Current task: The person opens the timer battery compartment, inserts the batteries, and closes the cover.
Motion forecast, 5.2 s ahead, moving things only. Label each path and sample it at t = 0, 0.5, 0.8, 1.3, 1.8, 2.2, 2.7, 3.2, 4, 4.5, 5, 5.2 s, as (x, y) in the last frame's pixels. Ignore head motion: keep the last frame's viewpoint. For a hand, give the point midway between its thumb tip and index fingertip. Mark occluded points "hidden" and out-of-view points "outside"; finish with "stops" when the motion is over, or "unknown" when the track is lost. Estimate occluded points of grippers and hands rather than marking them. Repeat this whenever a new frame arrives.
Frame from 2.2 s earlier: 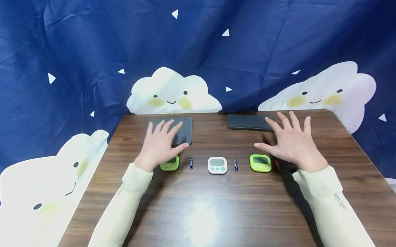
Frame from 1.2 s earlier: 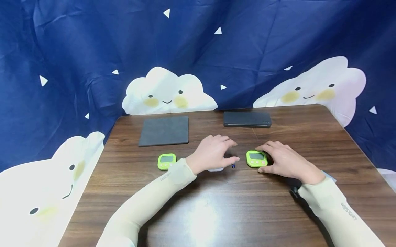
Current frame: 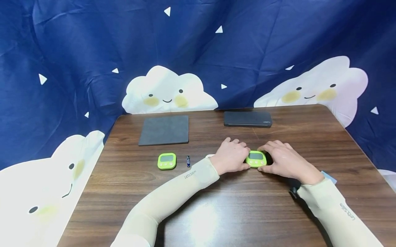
green digital timer: (256, 159) (253, 148) (248, 143) (250, 144) (251, 140) (249, 143) (248, 151) (250, 142) (250, 141) (249, 137) (252, 138) (253, 141)
green battery cover: hidden hidden hidden hidden hidden hidden (250, 158) (251, 148) (250, 147) (250, 143) (256, 143) (259, 145)
left hand: (252, 161) (250, 148) (250, 144) (255, 144) (254, 145) (252, 147) (249, 152) (248, 143) (247, 143) (246, 140) (249, 142) (251, 143)
right hand: (262, 159) (258, 151) (255, 147) (256, 147) (258, 145) (257, 146) (255, 150) (258, 143) (258, 141) (260, 138) (263, 137) (264, 138)

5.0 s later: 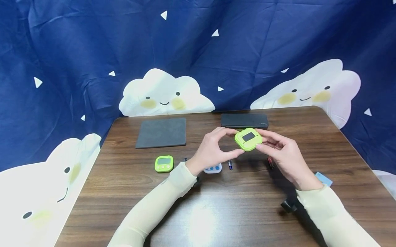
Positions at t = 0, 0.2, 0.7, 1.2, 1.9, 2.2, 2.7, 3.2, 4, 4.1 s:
green digital timer: (248, 139) (250, 143) (249, 147) (245, 140) (246, 143) stops
green battery cover: (252, 144) (255, 147) (256, 149) (253, 140) (254, 143) (254, 144) (254, 144) (257, 143) (277, 175) (277, 179)
right hand: (260, 139) (261, 140) (259, 143) (257, 141) (258, 139) (257, 138) (258, 138) (260, 138) (279, 170) (279, 174)

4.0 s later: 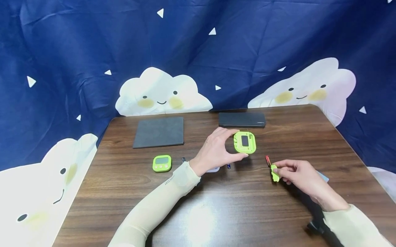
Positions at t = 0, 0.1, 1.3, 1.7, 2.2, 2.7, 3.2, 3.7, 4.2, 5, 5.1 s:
red battery: (269, 161) (269, 161) (269, 161) (267, 160) (268, 160) (252, 139) (248, 139) stops
right hand: (277, 168) (277, 172) (274, 159) (271, 161) (271, 161) (257, 142) (253, 141) (253, 140) (253, 138) stops

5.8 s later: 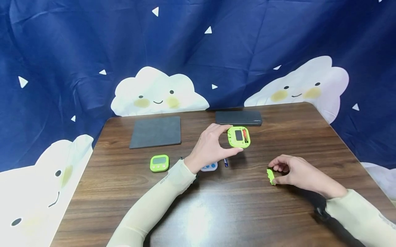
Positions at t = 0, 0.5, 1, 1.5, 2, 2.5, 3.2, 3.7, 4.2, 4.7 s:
green battery cover: (271, 176) (270, 176) (271, 176) (269, 174) (266, 157) (250, 136) (246, 136) stops
right hand: (274, 174) (273, 177) (273, 178) (272, 174) (271, 155) (256, 134) (252, 134) stops

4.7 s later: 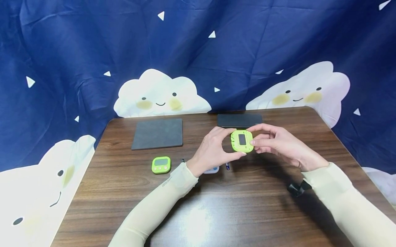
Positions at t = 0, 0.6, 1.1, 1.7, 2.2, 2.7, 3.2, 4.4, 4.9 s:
green digital timer: (242, 141) (243, 142) (244, 142) (241, 139) (244, 141) (247, 141) (249, 141) (252, 144) (261, 148)
left hand: (245, 144) (246, 144) (246, 145) (243, 142) (245, 143) (246, 143) (248, 143) (250, 147) (257, 151)
right hand: (254, 137) (255, 139) (254, 139) (254, 137) (252, 149) (254, 146) (261, 140) (259, 146) (266, 150)

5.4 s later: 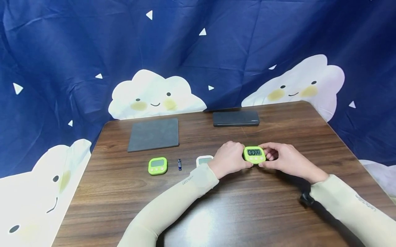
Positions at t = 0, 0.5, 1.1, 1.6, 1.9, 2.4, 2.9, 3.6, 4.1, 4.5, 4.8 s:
green digital timer: (254, 154) (255, 159) (254, 158) (249, 161) stops
white digital timer: (204, 161) (204, 161) (204, 161) (204, 161) (204, 161) (204, 161) (201, 166) (199, 167) (196, 167) (164, 148) (154, 146)
left hand: (251, 161) (250, 163) (251, 163) (241, 154) (215, 139) (201, 151) (205, 164) (204, 165) (204, 164) (200, 140) (197, 138)
right hand: (263, 157) (263, 160) (263, 160) (263, 154) (249, 149) (223, 155) (215, 161) (214, 164) (214, 163) (211, 140) (210, 136)

